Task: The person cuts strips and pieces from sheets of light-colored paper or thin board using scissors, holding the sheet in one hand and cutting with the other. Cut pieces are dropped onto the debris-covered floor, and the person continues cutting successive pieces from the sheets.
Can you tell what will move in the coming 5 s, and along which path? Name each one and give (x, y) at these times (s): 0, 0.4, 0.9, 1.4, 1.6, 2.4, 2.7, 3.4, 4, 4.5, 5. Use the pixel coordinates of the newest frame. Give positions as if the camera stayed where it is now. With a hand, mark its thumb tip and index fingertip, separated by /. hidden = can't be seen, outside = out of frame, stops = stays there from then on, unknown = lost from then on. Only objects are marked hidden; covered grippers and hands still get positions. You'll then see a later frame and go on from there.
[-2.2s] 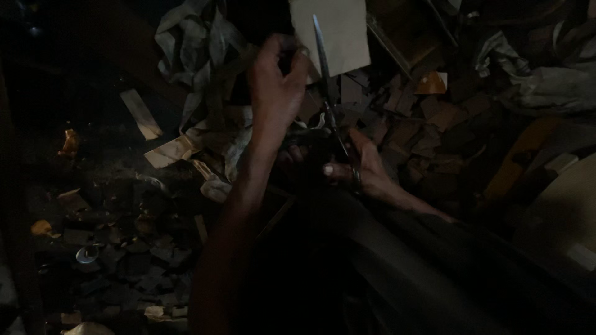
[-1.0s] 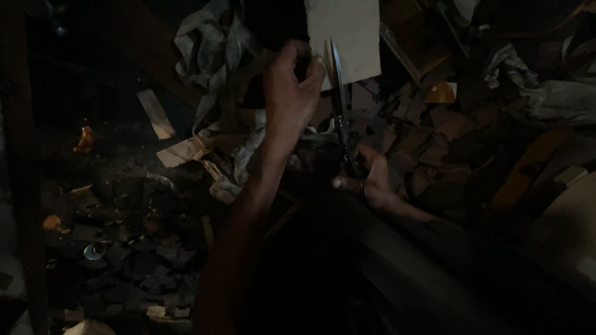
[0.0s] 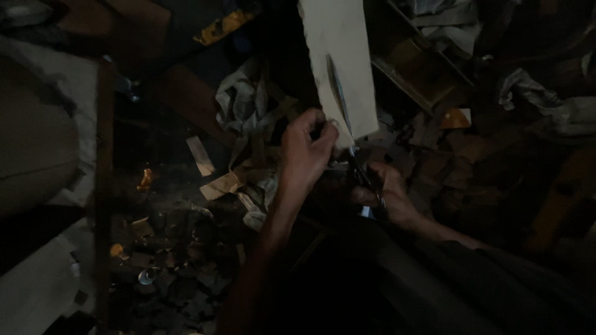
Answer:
large metal scissors: (352, 151) (351, 144) (342, 137) (333, 133) (331, 139) (313, 122) (293, 123) (282, 118) (277, 81) (263, 66) (262, 47)
long wide cream paper sheet: (340, 65) (335, 69) (335, 74) (329, 77) (323, 78) (310, 49) (290, 14) (282, 20) outside outside outside
narrow ragged-edged paper strip: hidden hidden hidden hidden hidden (325, 178) (304, 176) (296, 176) (297, 166) (289, 163) (276, 157)
left hand: (334, 126)/(332, 132) (336, 137)/(335, 147) (319, 88)/(318, 105) (314, 110)/(323, 115) (315, 116)/(321, 124) (309, 135)/(307, 148) (278, 79)/(271, 94) (267, 68)/(266, 92) (273, 65)/(270, 93) (266, 67)/(259, 91) (262, 81)/(264, 100)
right hand: (354, 188)/(359, 184) (374, 184)/(357, 156) (365, 181)/(350, 174) (345, 171)/(336, 158) (336, 178)/(337, 181) (332, 169)/(327, 151) (303, 159)/(302, 143) (288, 163)/(286, 146) (290, 129)/(288, 114) (283, 111)/(274, 118) (277, 101)/(258, 111)

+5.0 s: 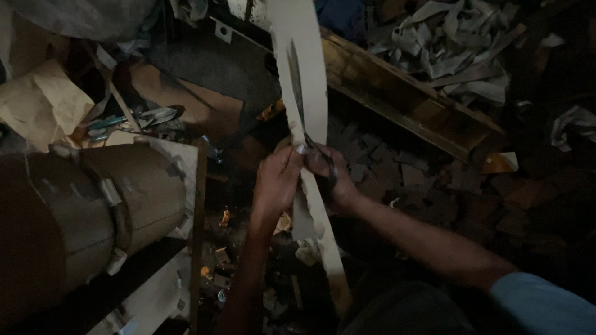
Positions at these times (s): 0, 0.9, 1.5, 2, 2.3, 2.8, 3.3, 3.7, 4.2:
large metal scissors: (303, 121) (291, 112) (285, 107) (278, 87) (276, 78) (278, 65) (265, 57) (271, 30) (285, 33)
long wide cream paper sheet: (307, 84) (300, 85) (294, 87) (289, 85) (286, 82) (288, 77) (276, 64) (270, 181) (274, 183)
narrow ragged-edged paper strip: (315, 205) (301, 200) (297, 197) (289, 181) (287, 178) (289, 173) (280, 174) (295, 162) (299, 153)
left hand: (301, 148)/(305, 160) (295, 170)/(293, 192) (293, 181)/(288, 205) (292, 202)/(286, 223) (291, 211)/(290, 233) (298, 236)/(294, 253) (290, 254)/(293, 257) (303, 261)/(303, 268) (308, 272)/(305, 278)
right hand: (314, 160)/(302, 166) (307, 143)/(288, 152) (295, 137)/(285, 148) (285, 120)/(273, 122) (286, 120)/(269, 123) (292, 102)/(271, 103) (280, 91)/(272, 97) (285, 65)/(270, 81) (289, 39)/(280, 46)

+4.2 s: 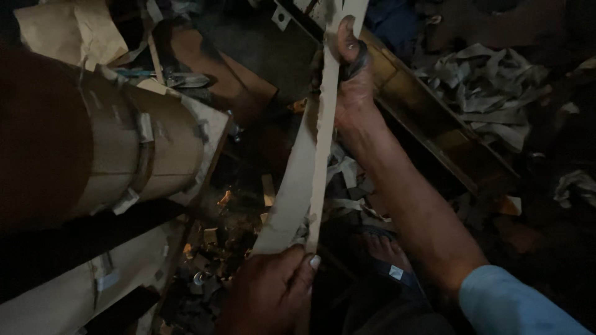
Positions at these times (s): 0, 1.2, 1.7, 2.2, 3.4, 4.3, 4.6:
large metal scissors: (346, 33) (350, 8) (402, 35) (462, 65) (430, 227) (414, 239) (377, 224)
long wide cream paper sheet: (300, 167) (301, 168) (320, 171) (405, 219) (405, 219) (336, 188) (346, 178)
narrow ragged-edged paper strip: (323, 149) (325, 148) (310, 178) (238, 107) (269, 218) stops
left hand: (313, 262)/(306, 269) (311, 293)/(311, 291) (285, 313)/(289, 286) (228, 145)/(225, 168) (292, 278)/(296, 271) (285, 252)/(288, 242) (293, 236)/(293, 218)
right hand: (350, 38)/(335, 43) outside outside (497, 75)/(460, 72) (473, 275)/(444, 219) (472, 275)/(450, 240) (438, 268)/(424, 235)

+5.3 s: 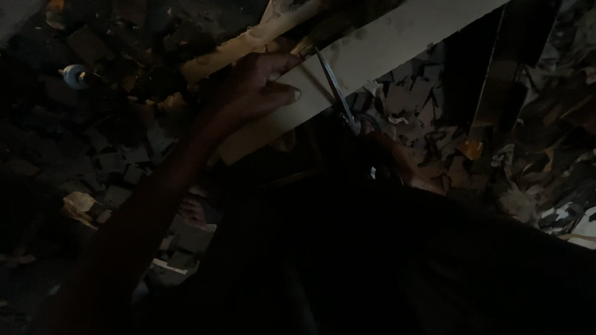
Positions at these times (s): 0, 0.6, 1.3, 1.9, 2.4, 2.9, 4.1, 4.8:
large metal scissors: (352, 121) (348, 133) (345, 131) (450, 101) (429, 98) (405, 89) (370, 97) (468, 118)
long wide cream paper sheet: (363, 61) (362, 58) (392, 26) (392, 26) (394, 38) (386, 36) (437, 3) outside
cream paper rectangle: hidden hidden (269, 126) (225, 46) stops
cream paper rectangle: hidden hidden hidden hidden hidden hidden (331, 71) (270, 71)
left hand: (295, 95)/(303, 69) (291, 96)/(300, 69) (272, 108)/(281, 79) (317, 45)/outside (333, 53)/(337, 34) (323, 56)/(327, 32) (277, 79)/(286, 56) (376, 44)/(388, 14)
right hand: (367, 153)/(366, 128) (361, 155)/(364, 138) (366, 166)/(372, 143) (454, 152)/(436, 126) (450, 139)/(427, 112) (424, 134)/(404, 109) (381, 142)/(392, 132) (495, 168)/(474, 136)

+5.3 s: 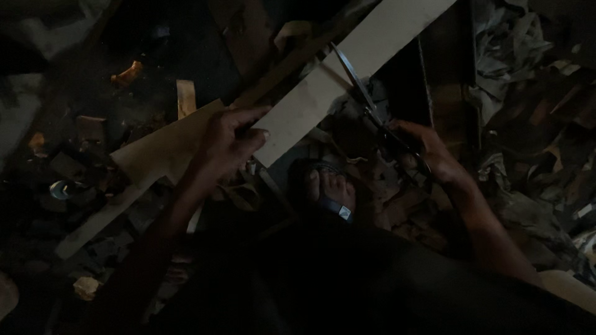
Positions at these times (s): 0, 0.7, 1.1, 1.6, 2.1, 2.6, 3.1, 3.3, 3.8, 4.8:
large metal scissors: (372, 112) (377, 106) (376, 119) (365, 101) (342, 142) (264, 131) (240, 133) (262, 100) (274, 138) (282, 137)
long wide cream paper sheet: (349, 67) (347, 65) (325, 68) (321, 67) (320, 74) stops
cream paper rectangle: hidden hidden hidden hidden (199, 139) (289, 170) (250, 245) (244, 192) (247, 192) (257, 186)
left hand: (263, 136)/(267, 110) (262, 133)/(265, 104) (252, 134)/(254, 105) (245, 142)/(251, 114) (183, 182)/(177, 159) (236, 199)/(231, 192) (247, 203)/(218, 157) (257, 206)/(230, 164) (248, 208)/(241, 181) (273, 195)/(255, 182)
right hand: (399, 160)/(386, 135) (399, 149)/(385, 132) (385, 162)/(394, 146) (371, 142)/(386, 127) (378, 181)/(382, 163) (307, 174)/(291, 128) (251, 186)/(253, 124) (257, 143)/(265, 90) (269, 162)/(286, 134) (282, 181)/(297, 142)

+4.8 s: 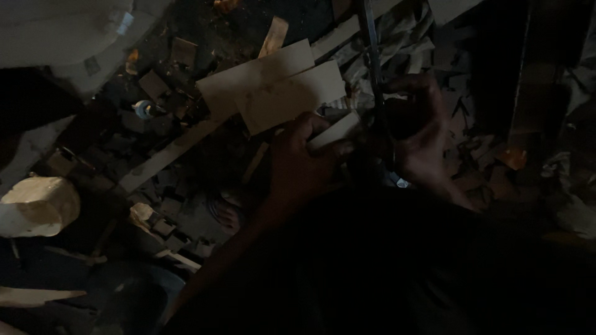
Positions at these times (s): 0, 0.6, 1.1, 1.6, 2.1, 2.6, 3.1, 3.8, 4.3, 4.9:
large metal scissors: (376, 84) (402, 79) (370, 93) (378, 110) (386, 137) (371, 127) (369, 129) (364, 132) (358, 132) (350, 130)
cream paper rectangle: (335, 133) (345, 134) (344, 135) (307, 84) (321, 64) (331, 78) (326, 73) (321, 88) (316, 94) (326, 96)
left hand: (349, 145)/(330, 131) (326, 142)/(314, 130) (323, 106)/(329, 111) (310, 108)/(312, 104) (329, 80)/(324, 84) (338, 97)/(321, 108) (335, 89)/(314, 100) (325, 112)/(318, 111) (328, 116)/(313, 131) (339, 116)/(326, 128)
right hand: (364, 130)/(391, 90) (375, 127)/(407, 99) (379, 142)/(385, 112) (400, 157)/(403, 131) (415, 187)/(418, 158) (407, 175)/(407, 146) (383, 165)/(382, 148) (380, 173)/(382, 146) (377, 180)/(386, 137) (373, 163)/(384, 162)

